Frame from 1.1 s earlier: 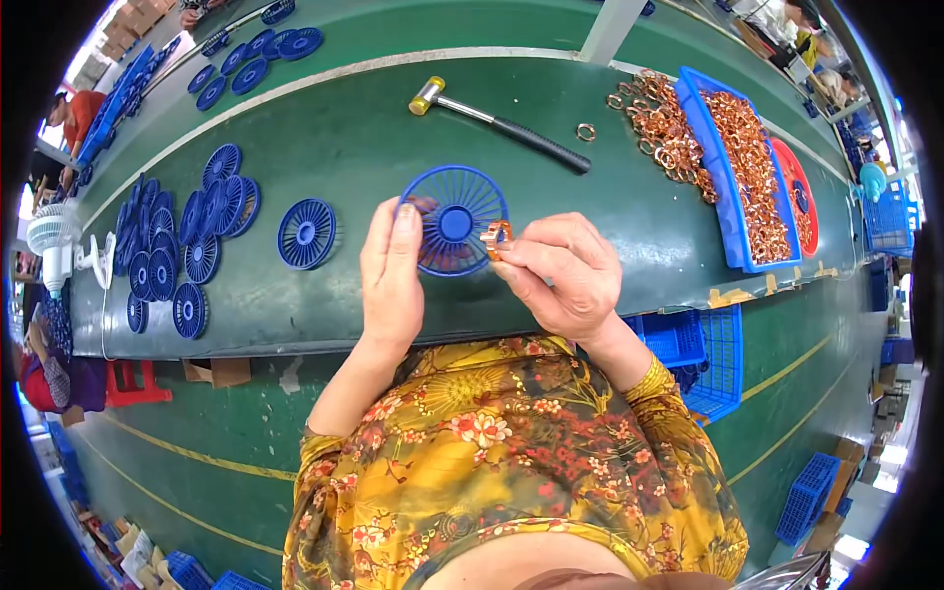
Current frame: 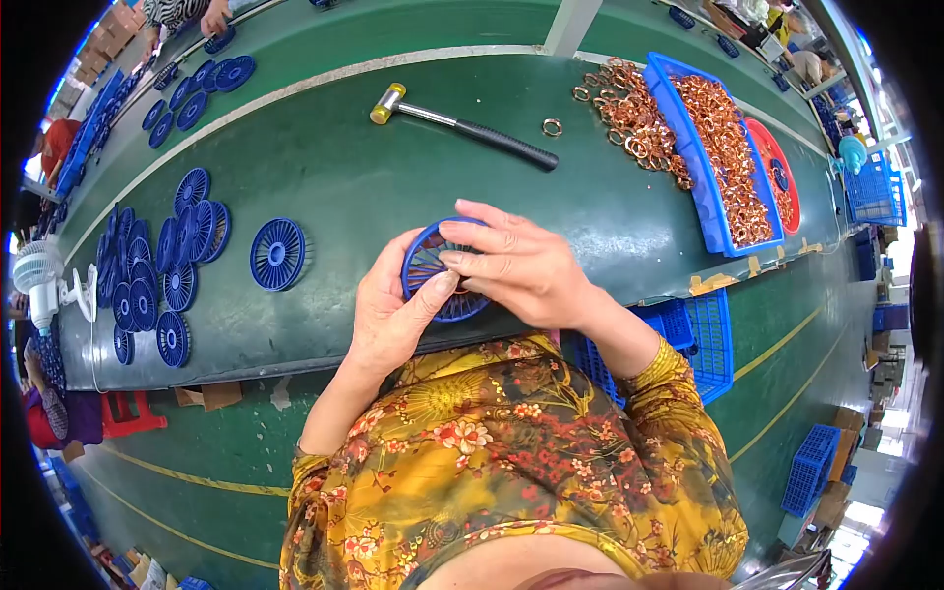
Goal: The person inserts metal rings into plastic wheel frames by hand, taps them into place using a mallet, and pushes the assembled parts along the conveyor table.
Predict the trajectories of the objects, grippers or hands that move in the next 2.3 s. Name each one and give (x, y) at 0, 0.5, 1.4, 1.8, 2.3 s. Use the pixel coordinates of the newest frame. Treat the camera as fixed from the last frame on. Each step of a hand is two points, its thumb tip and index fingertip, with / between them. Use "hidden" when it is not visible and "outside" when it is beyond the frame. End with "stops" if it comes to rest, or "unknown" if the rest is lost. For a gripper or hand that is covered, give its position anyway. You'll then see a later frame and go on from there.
blue spoked plastic wheel frame: (447, 271) (441, 227) (451, 276) (460, 255) (471, 229)
copper metal ring: hidden (441, 227) (465, 272) (486, 258) hidden
left hand: (450, 275)/(438, 231) (416, 224)/(412, 195) (452, 260)/(451, 229) (473, 264)/(458, 217) (337, 243)/(291, 198)
right hand: (472, 286)/(451, 259) (483, 216)/(464, 167) (468, 275)/(456, 253) (488, 237)/(463, 195) (545, 122)/(546, 118)

